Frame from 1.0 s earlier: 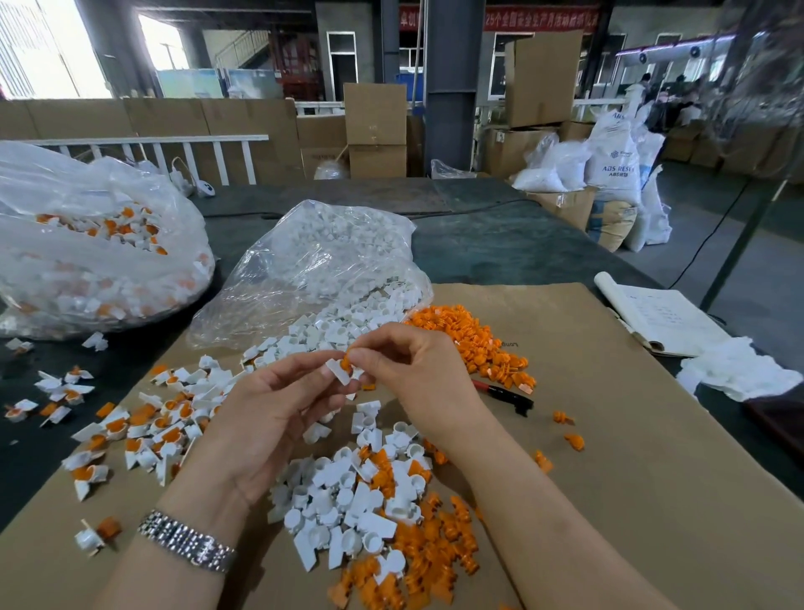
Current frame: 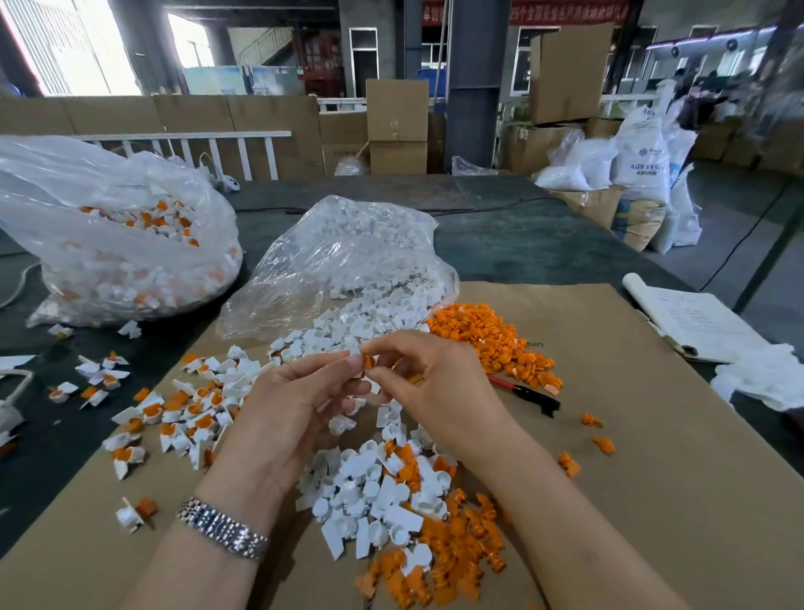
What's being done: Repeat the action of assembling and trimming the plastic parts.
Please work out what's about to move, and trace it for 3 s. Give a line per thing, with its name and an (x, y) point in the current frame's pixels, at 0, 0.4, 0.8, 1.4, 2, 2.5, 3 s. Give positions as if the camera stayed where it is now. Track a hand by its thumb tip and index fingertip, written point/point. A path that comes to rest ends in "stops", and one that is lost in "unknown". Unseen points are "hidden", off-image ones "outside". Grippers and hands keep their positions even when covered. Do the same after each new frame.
white and orange plastic part: (363, 361) (363, 368) (358, 354) (346, 340) (347, 346) (283, 349) hidden
cutting pliers with red and black handles: (505, 385) (505, 385) (450, 381) (424, 390) (393, 377) (430, 360) (442, 379)
left hand: (361, 363)/(363, 359) (362, 373)/(360, 370) (354, 355)/(352, 350) (344, 344)/(344, 344) (343, 352)/(341, 354) (270, 339)/(274, 331) (285, 350)/(285, 330)
right hand: (375, 368)/(362, 349) (373, 374)/(362, 352) (442, 393)/(468, 377) (392, 379)/(423, 412) (354, 380)/(383, 401) (404, 367)/(443, 354) (412, 385)/(456, 367)

